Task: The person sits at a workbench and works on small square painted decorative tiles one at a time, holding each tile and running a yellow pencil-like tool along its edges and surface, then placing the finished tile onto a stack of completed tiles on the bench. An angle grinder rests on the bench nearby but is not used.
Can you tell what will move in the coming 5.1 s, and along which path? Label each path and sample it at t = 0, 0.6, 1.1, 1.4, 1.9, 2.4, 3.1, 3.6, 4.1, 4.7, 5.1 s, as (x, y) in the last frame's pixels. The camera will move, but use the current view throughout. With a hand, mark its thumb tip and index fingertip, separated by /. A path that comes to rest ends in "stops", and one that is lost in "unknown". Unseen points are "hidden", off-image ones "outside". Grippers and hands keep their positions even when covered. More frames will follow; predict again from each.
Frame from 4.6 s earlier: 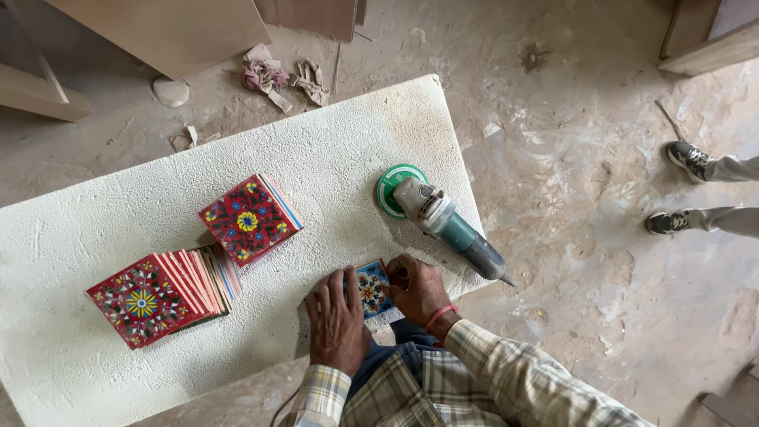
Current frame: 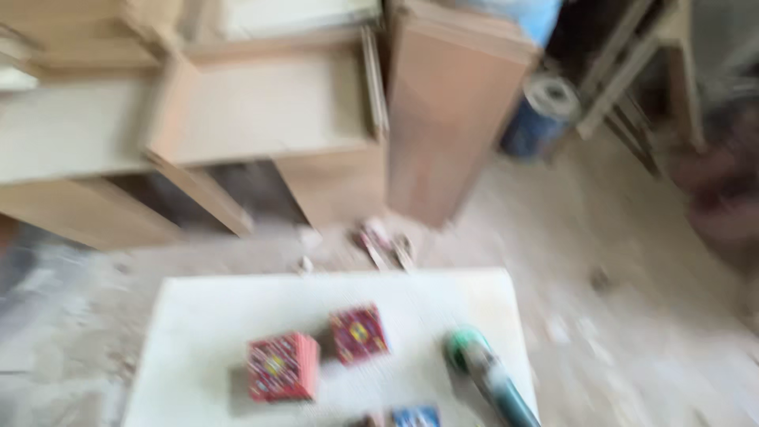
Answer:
blue tile with white flower pattern: (416, 419) outside outside outside outside outside outside outside outside outside (446, 367)
red tile with yellow corner buds: hidden hidden hidden hidden hidden hidden hidden hidden hidden outside (449, 351)
left hand: (403, 415)/(384, 402) outside outside/(390, 426) outside outside outside outside outside outside/(424, 399) outside/(424, 396) (463, 392)/(426, 341)
right hand: outside outside outside outside/(455, 421) outside/(451, 416) outside outside/(451, 409) outside outside outside outside

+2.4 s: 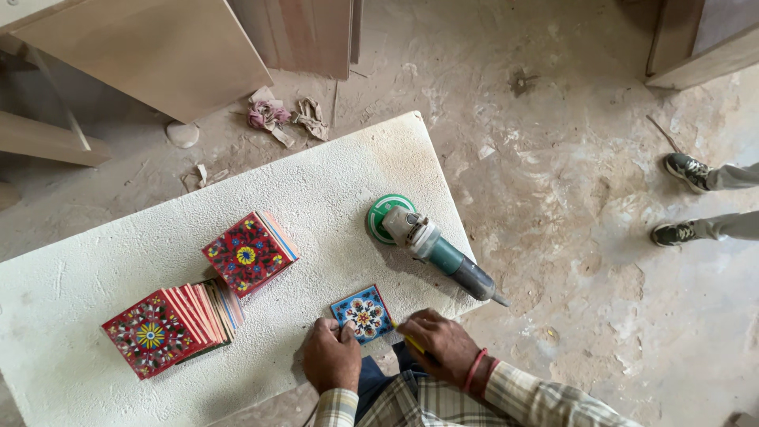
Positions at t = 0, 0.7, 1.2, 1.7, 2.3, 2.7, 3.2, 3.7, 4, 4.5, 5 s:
blue tile with white flower pattern: (363, 316) (363, 315) (362, 315) (369, 315) (369, 316) (364, 255) (354, 168) (247, 237) (249, 252) (252, 252) (341, 305)
yellow pencil: (413, 343) (397, 309) (408, 342) (420, 328) (436, 334) (450, 335) (461, 318) (441, 312) (440, 316) (439, 321) (416, 300)
red tile with yellow corner buds: hidden hidden hidden hidden (385, 307) (368, 230) (366, 161) (346, 173) stops
red tile with yellow ring and blue flowers: (245, 255) (245, 255) (245, 255) (245, 255) (245, 255) (245, 255) (245, 255) (245, 255) (272, 263) (317, 277) (364, 292)
left hand: (349, 325)/(338, 330) (350, 325)/(337, 331) (350, 324)/(338, 330) (377, 347)/(355, 287) (371, 351)/(354, 285) (389, 274)/(332, 236) (372, 192)/(331, 132) (272, 269)/(224, 189) (266, 287)/(225, 211) (272, 284)/(220, 206) (347, 341)/(308, 255)
right hand: (409, 346)/(400, 330) (393, 314)/(382, 291) (410, 349)/(396, 328) (421, 345)/(409, 326) (435, 349)/(424, 332) (448, 347)/(437, 329) (443, 323)/(437, 305) (432, 316)/(423, 302) (430, 319)/(419, 304) (431, 324)/(419, 309) (407, 318)/(395, 302)

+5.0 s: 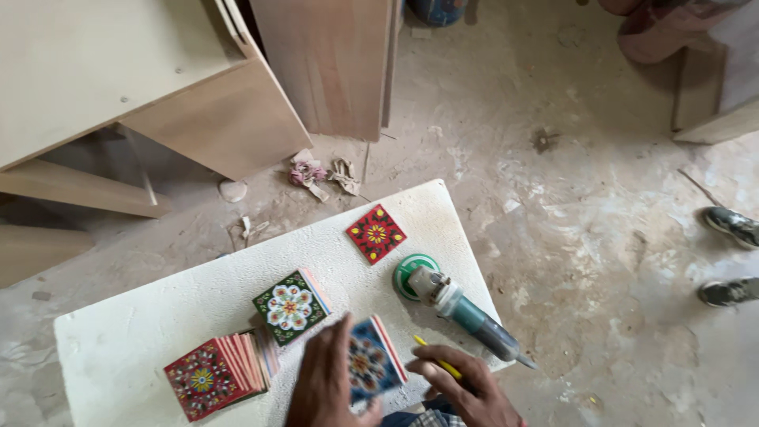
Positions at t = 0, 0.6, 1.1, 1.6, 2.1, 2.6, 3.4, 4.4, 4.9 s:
blue tile with white flower pattern: (369, 361) (404, 385) (404, 395) (406, 395) (403, 384) (359, 382) (328, 381) (373, 384) (376, 381)
yellow pencil: (439, 358) (451, 378) (451, 383) (461, 376) (463, 370) (460, 362) (451, 354) (443, 367) (433, 377)
red tile with yellow ring and blue flowers: (390, 349) hidden hidden hidden (410, 363) (390, 367) (380, 369) (377, 363) (372, 366)
left hand: (374, 395)/(342, 312) outside/(367, 358) outside/(375, 364) outside/(371, 361) (409, 421)/(364, 361) (386, 412)/(317, 381) (359, 405)/(288, 385) (395, 416)/(326, 378) (398, 413)/(331, 367)
right hand: (430, 376)/(419, 359) (425, 382)/(417, 373) (426, 391)/(417, 379) (434, 375)/(422, 382) (437, 366)/(424, 368) (435, 356)/(425, 355) (426, 358)/(422, 358) (419, 379)/(410, 364) (425, 389)/(405, 367)

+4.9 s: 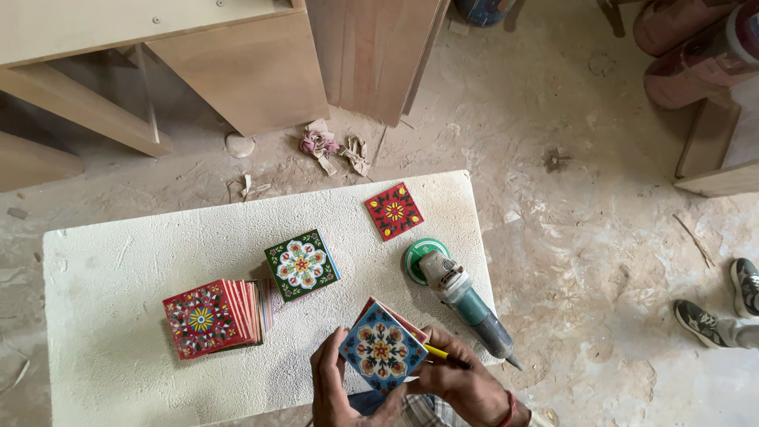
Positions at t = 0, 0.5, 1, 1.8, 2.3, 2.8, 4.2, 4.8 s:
blue tile with white flower pattern: (382, 350) (393, 355) (393, 357) (394, 355) (403, 346) (403, 348) (419, 359) (417, 354)
yellow pencil: (442, 355) hidden hidden hidden (454, 341) (454, 343) (404, 347) (468, 346)
left hand: (397, 385)/(337, 329) (397, 393)/(351, 331) (396, 389)/(359, 324) (400, 389)/(355, 325) (406, 393)/(352, 315) (405, 396)/(345, 315) (410, 415)/(360, 331) (370, 366)/(377, 334)
right hand: (433, 365)/(414, 341) (430, 334)/(407, 342) (430, 333)/(406, 344) (433, 336)/(411, 346) (428, 350)/(417, 334) (426, 349)/(413, 336) (446, 352)/(423, 335) (440, 355)/(427, 328)

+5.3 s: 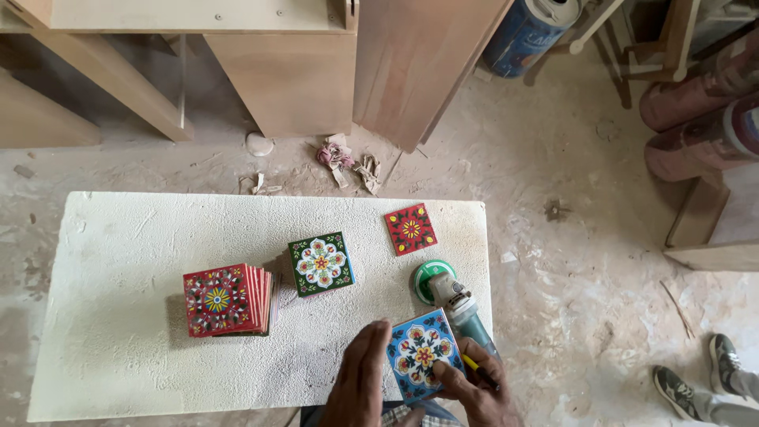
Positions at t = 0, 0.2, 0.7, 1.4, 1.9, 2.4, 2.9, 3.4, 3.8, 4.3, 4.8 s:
blue tile with white flower pattern: (425, 355) (421, 357) (422, 355) (422, 357) (432, 355) (428, 354) (424, 354) (417, 361) (401, 378) (379, 392) (373, 393)
yellow pencil: (476, 366) (470, 369) (456, 355) (470, 364) (484, 365) (483, 365) (479, 364) (471, 369) (447, 357) (451, 385) (440, 390)
left hand: (417, 402)/(377, 326) (420, 393)/(389, 320) (423, 390)/(406, 310) (434, 396)/(365, 310) (401, 389)/(409, 357) (389, 372)/(397, 348) (422, 382)/(384, 312) (410, 381)/(355, 309) (388, 379)/(386, 359) (371, 387)/(361, 374) (363, 386)/(354, 374)
right hand: (439, 367)/(437, 356) (433, 372)/(433, 357) (427, 372)/(428, 358) (440, 369)/(436, 357) (451, 362)/(441, 347) (447, 362)/(439, 348) (442, 363)/(437, 352) (436, 377)/(432, 358) (436, 387)/(430, 363) (448, 396)/(449, 373) (437, 401)/(433, 379)

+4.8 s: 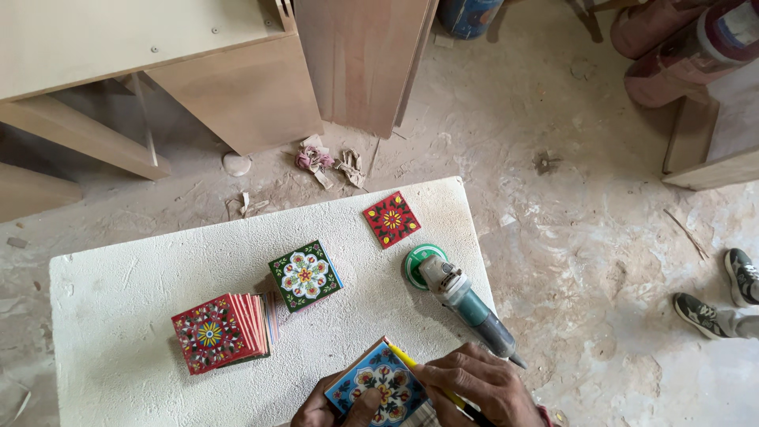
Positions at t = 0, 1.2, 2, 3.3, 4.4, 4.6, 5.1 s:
blue tile with white flower pattern: (379, 390) (371, 391) (364, 388) (350, 374) (343, 372) (349, 370) (363, 355)
yellow pencil: (432, 380) (430, 383) (457, 392) (472, 315) (424, 196) (431, 199) (378, 273)
red tile with yellow ring and blue flowers: hidden hidden hidden (408, 323) (380, 216) stops
left hand: (368, 386)/(359, 375) (370, 389)/(378, 377) (352, 386)/(348, 373) (336, 347)/(339, 322) (357, 363)/(335, 325) (357, 368)/(320, 327) (376, 385)/(338, 330)
right hand: (431, 390)/(422, 371) (433, 395)/(419, 373) (468, 416)/(455, 399) (452, 313)/(440, 312) (405, 201)/(401, 190) (411, 210)/(412, 203) (364, 312)/(363, 277)

